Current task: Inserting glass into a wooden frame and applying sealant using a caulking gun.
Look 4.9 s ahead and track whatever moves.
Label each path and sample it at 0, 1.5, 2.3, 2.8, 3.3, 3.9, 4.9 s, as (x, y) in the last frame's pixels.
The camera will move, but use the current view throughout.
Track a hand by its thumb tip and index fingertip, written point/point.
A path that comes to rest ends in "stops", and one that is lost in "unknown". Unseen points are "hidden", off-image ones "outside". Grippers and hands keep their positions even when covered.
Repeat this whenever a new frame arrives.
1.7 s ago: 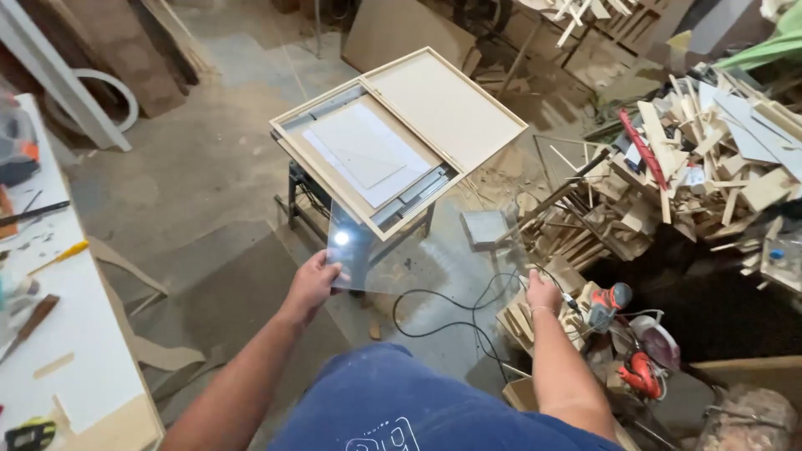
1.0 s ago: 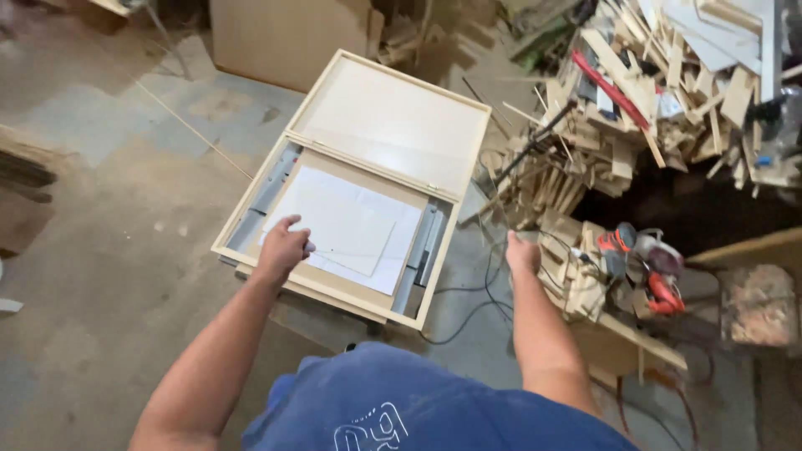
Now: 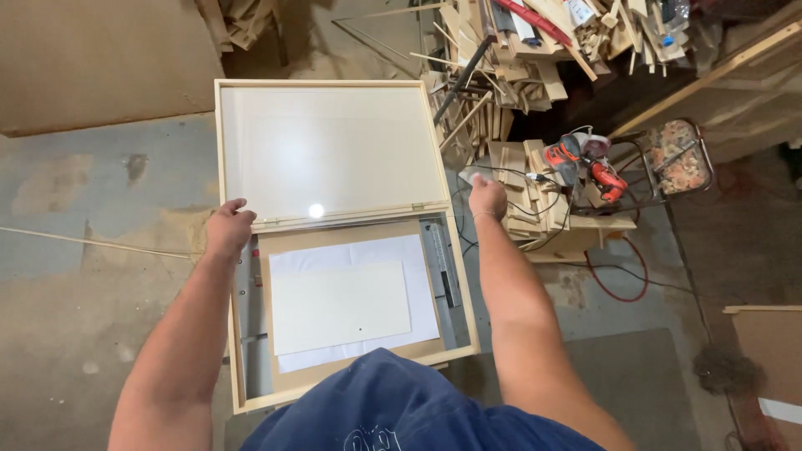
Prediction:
clear glass pane: (353, 169) (343, 152) (341, 164) stops
left hand: (254, 218)/(245, 205) (263, 212)/(249, 204) (251, 230)/(248, 229) (259, 226)/(261, 227) (282, 313)/(261, 306) (284, 321)/(266, 321) (281, 325)/(269, 330)
right hand: (475, 178)/(477, 189) (467, 184)/(466, 182) (462, 204)/(462, 203) (457, 201)/(461, 197) (427, 259)/(435, 255) (410, 302)/(433, 293) (397, 304)/(411, 304)

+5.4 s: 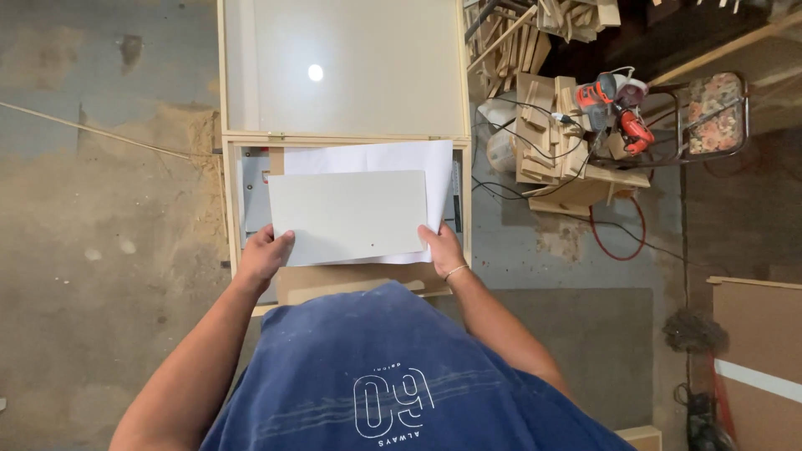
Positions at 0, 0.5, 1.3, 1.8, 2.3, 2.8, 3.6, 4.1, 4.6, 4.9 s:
hinged wooden frame case: (347, 139) (347, 139) (347, 139) (347, 139) (342, 132) (350, 169) (347, 179) stops
white panel with paper sheets: (356, 210) (377, 120) (363, 65) (362, 90) stops
left hand: (293, 233)/(291, 230) (310, 208)/(306, 206) (298, 246)/(297, 247) (240, 288)/(216, 278) (238, 298)/(238, 303) (205, 302)/(210, 314) (243, 300)/(247, 306) (243, 297)/(246, 302) (248, 293)/(250, 298) (275, 289)/(277, 297)
right hand: (418, 226)/(425, 220) (437, 122)/(440, 117) (431, 81)/(448, 76) (482, 200)/(492, 198) (462, 271)/(465, 273) (502, 267)/(496, 265) (472, 268)/(471, 270) (477, 265)/(475, 269) (478, 263)/(475, 267) (476, 265)/(464, 278)

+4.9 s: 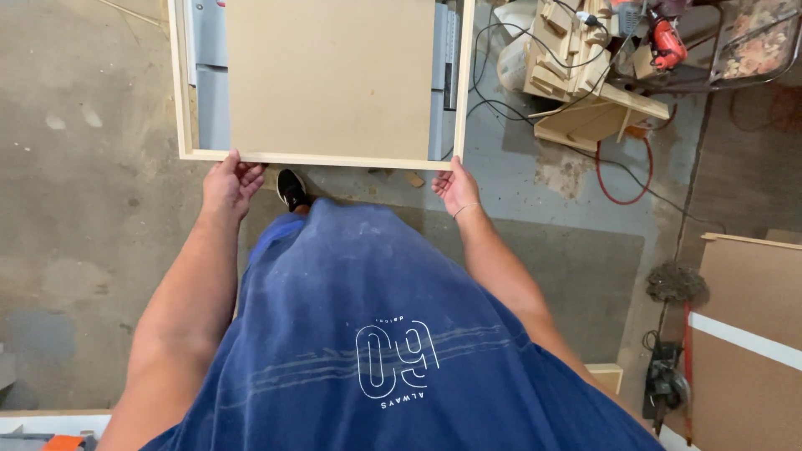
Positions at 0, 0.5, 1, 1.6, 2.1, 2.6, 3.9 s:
hinged wooden frame case: (323, 38) (321, 18) (321, 30) (322, 34) (319, 37) (336, 53) outside
left hand: (232, 150)/(236, 160) (230, 147)/(232, 157) (229, 149)/(226, 166) (221, 153)/(227, 171) (219, 154)/(228, 173) (177, 164)/(181, 169) (377, 101)/(360, 51)
right hand: (457, 154)/(444, 168) (423, 158)/(413, 168) (422, 160)/(412, 176) (433, 160)/(417, 177) (426, 165)/(414, 181) (458, 171)/(456, 179) (451, 234)/(459, 227)

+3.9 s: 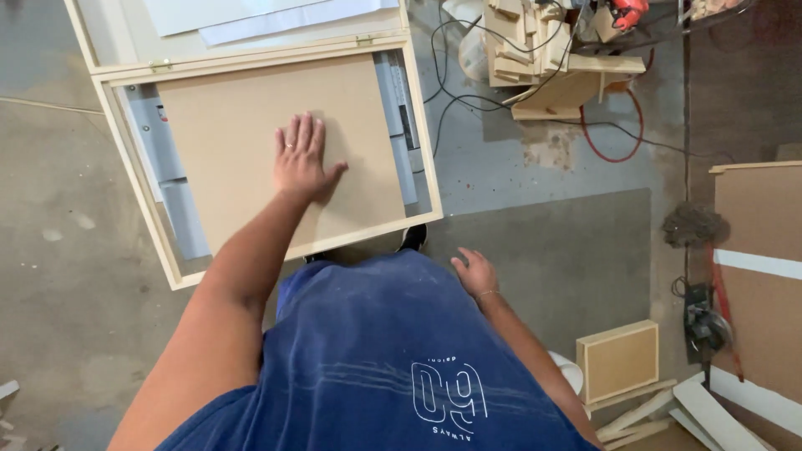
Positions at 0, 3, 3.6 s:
left hand: (348, 167)/(320, 123) (421, 435)/(417, 430) outside

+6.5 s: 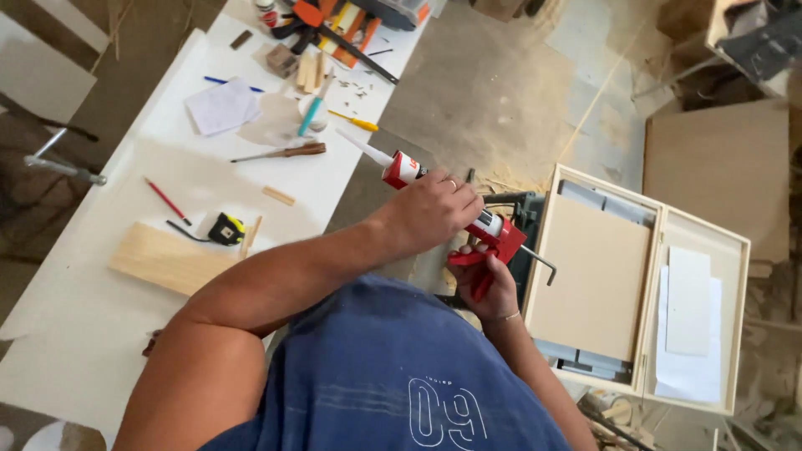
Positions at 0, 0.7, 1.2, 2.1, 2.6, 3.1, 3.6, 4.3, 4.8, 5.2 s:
red caulking gun with sealant tube: (454, 210) (583, 318) (614, 335) (651, 265) (692, 299) (713, 249) (718, 313) (669, 363) (659, 390) (651, 375)
left hand: (468, 208)/(472, 203) (516, 245)/(518, 241) (540, 249)/(529, 251) (557, 200)/(549, 207) (597, 230)/(597, 228) (653, 262)/(667, 262) (630, 261)/(652, 257) (596, 309)/(620, 303) (618, 257)/(636, 244) (611, 283)/(631, 267)
right hand: (492, 258)/(479, 249) (559, 360)/(550, 346) (579, 375)/(573, 360) (598, 330)/(597, 316) (623, 342)/(625, 337) (649, 277)/(644, 278) (653, 324)/(658, 333) (607, 364)/(611, 362) (588, 387)/(597, 386) (582, 378)/(592, 377)

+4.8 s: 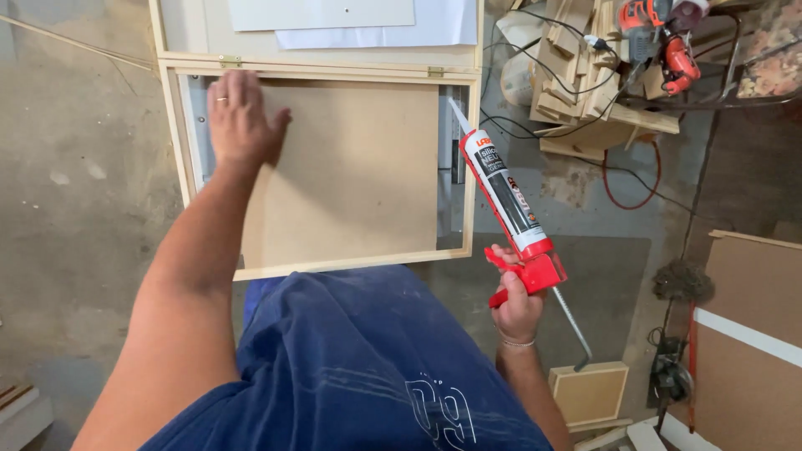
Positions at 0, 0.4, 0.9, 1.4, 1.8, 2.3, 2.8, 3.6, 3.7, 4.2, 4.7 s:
red caulking gun with sealant tube: (509, 203) (494, 206) (485, 196) (478, 185) (524, 212) (573, 247) (572, 266) (471, 266) (462, 249) (462, 167) (338, 150)
left hand: (291, 112)/(255, 76) (337, 121)/(299, 80) (302, 104)/(261, 65) (290, 108)/(249, 78) (392, 124)/(378, 88) (468, 122)/(476, 103) (465, 231)/(463, 220) (285, 292)/(301, 270) (260, 295)/(273, 272) (280, 281)/(273, 282) (291, 178)/(317, 151)
right hand: (507, 273)/(505, 258) (498, 278)/(495, 263) (489, 271)/(487, 256) (487, 261)/(480, 247) (525, 283)/(522, 266) (563, 310)/(561, 294) (554, 327)/(557, 315) (485, 336)/(478, 326) (492, 321)/(478, 310) (523, 223)/(501, 221) (413, 220)/(405, 218)

